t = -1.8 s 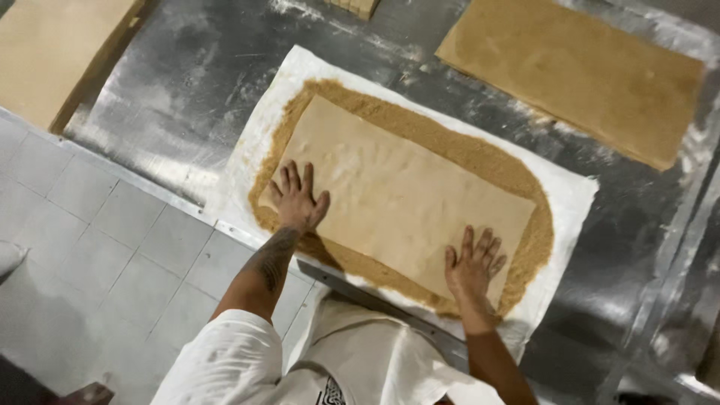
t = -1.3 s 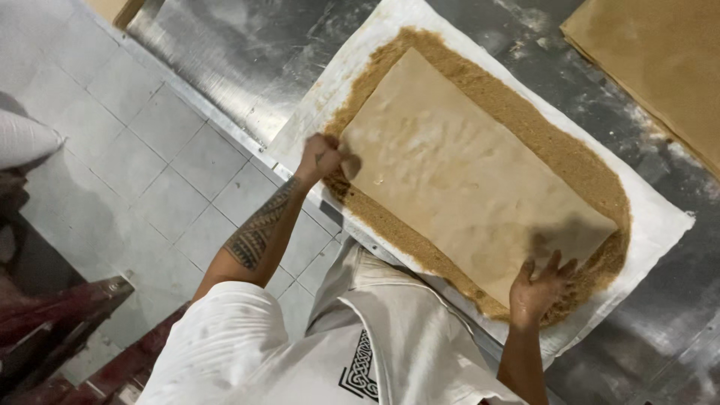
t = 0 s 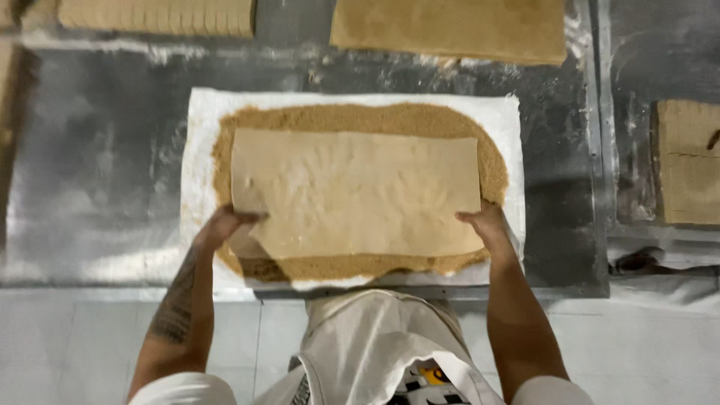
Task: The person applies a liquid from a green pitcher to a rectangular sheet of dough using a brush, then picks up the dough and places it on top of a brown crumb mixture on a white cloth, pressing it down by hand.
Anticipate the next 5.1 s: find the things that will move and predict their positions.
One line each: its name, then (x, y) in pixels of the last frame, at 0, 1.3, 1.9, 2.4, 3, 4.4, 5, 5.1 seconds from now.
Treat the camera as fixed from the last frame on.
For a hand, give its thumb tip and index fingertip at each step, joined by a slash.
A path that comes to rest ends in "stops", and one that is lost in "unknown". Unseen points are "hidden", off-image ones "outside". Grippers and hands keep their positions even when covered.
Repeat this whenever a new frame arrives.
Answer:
rectangular dough sheet: (356, 194) (427, 120) (448, 9) (446, 8) (437, 19) (419, 17) (419, 15) (424, 17)
left hand: (251, 217)/(256, 215) (377, 84)/(376, 65) outside outside outside (454, 33)/(455, 3) (437, 50)/(441, 40) (446, 46)/(448, 27)
right hand: (457, 213)/(466, 199) (518, 87)/(504, 73) (559, 9)/(554, 7) (572, 2)/outside outside (480, 32)/(478, 31) (501, 34)/(499, 36) (509, 18)/(515, 6)

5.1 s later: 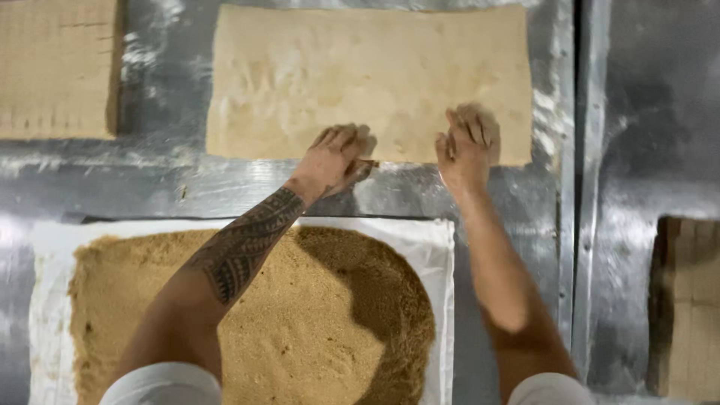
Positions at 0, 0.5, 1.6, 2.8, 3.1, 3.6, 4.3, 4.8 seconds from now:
rectangular dough sheet: (369, 84) (376, 95) (345, 70) (369, 113) stops
white cloth with brown crumb mixture: (245, 328) (245, 328) (245, 328) (245, 328) (245, 328) (265, 323) (300, 326) (283, 299)
left hand: (361, 165)/(365, 137) (228, 117)/(220, 114) (234, 91)/(234, 87) (295, 168)/(277, 138) (176, 400)/(163, 394) outside (206, 383)/(210, 397) (130, 363)/(130, 359)
right hand: (435, 137)/(444, 118) (334, 136)/(344, 95) (257, 58)/(266, 21) (418, 161)/(435, 134) (487, 309)/(498, 300) outside outside (442, 369)/(448, 357)

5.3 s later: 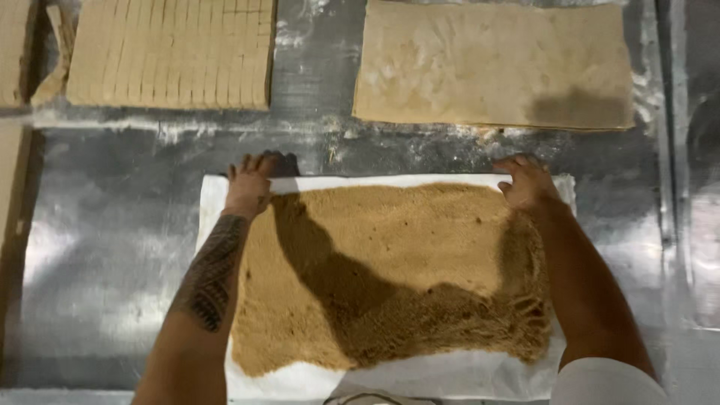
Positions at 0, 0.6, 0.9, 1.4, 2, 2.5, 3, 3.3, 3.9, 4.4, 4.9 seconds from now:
white cloth with brown crumb mixture: (388, 287) (382, 272) (395, 269) (408, 247) (398, 230) (392, 232) (378, 236) (380, 236) (391, 235) stops
left hand: (269, 184)/(269, 161) (270, 186)/(269, 180) (216, 211)/(198, 197) (245, 275)/(238, 272) (248, 318)/(240, 308) (244, 316)/(247, 314) (256, 332)/(266, 333) (262, 336)/(266, 337) (262, 342)/(262, 345) (245, 388)/(232, 392) (84, 399)/outside
right hand: (500, 185)/(498, 170) (519, 194)/(518, 195) (526, 203)/(531, 196) (480, 268)/(492, 252) (506, 315)/(530, 312) (534, 328)/(536, 335) (571, 277)/(581, 291) (554, 235)/(565, 231) (520, 235)/(543, 211) (387, 211)/(395, 178) (315, 297)/(310, 278)

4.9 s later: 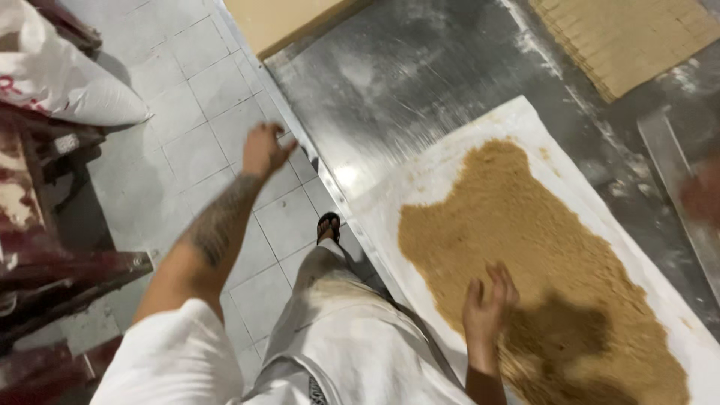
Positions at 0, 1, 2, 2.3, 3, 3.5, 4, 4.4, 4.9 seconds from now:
left hand: (295, 142)/(281, 133) (302, 36)/(302, 29) (321, 27)/(319, 12) (317, 20)/(315, 7) (322, 24)/(321, 6) (320, 25)/(320, 1) (321, 21)/(318, 6) (321, 24)/(316, 6) (313, 22)/(311, 6)
right hand: (474, 279)/(489, 265) (411, 304)/(425, 301) (394, 314)/(402, 313) (387, 315)/(397, 314) stops

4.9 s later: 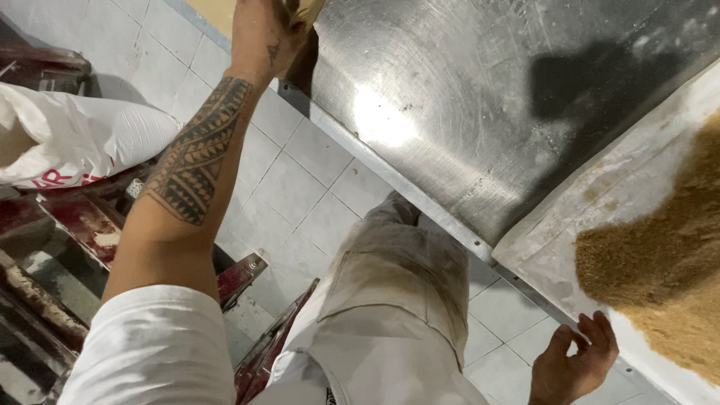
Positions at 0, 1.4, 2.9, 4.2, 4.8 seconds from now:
left hand: (301, 27)/(289, 8) (341, 119)/(315, 77) (532, 167)/(507, 147) (441, 214)/(431, 200) (495, 187)/(477, 168)
right hand: (566, 331)/(579, 323) (639, 324)/(660, 312) outside outside outside

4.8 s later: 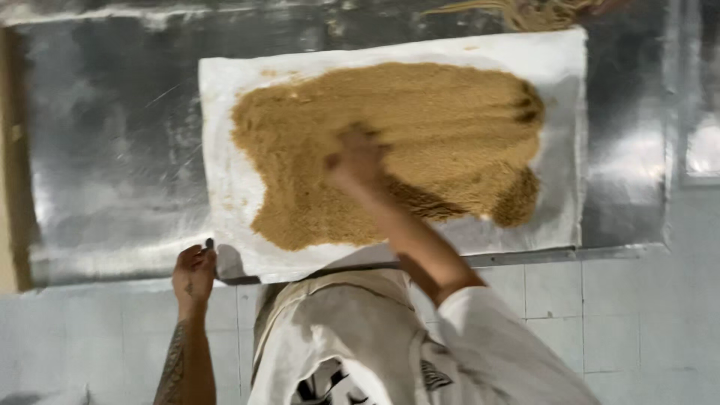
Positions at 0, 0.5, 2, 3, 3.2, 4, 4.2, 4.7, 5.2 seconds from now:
white cloth with brown crumb mixture: (394, 155) (394, 155) (464, 153) (300, 170) (332, 162) (272, 166) (277, 157) (225, 159) (228, 178)
left hand: (211, 252)/(197, 248) (217, 255)/(201, 252) (303, 163)/(296, 168) (150, 177)/(147, 183) (159, 178)/(148, 184) (68, 175)/(67, 176) (56, 152)/(52, 155) (80, 224)/(49, 214) (127, 269)/(119, 259)
right hand: (312, 170)/(315, 136) (509, 165)/(518, 139) (391, 188)/(416, 158) (406, 195)/(430, 170) (401, 197)/(421, 174) (421, 142)/(431, 138) (436, 140)/(441, 136) (295, 151)/(302, 142) (135, 213)/(138, 197)

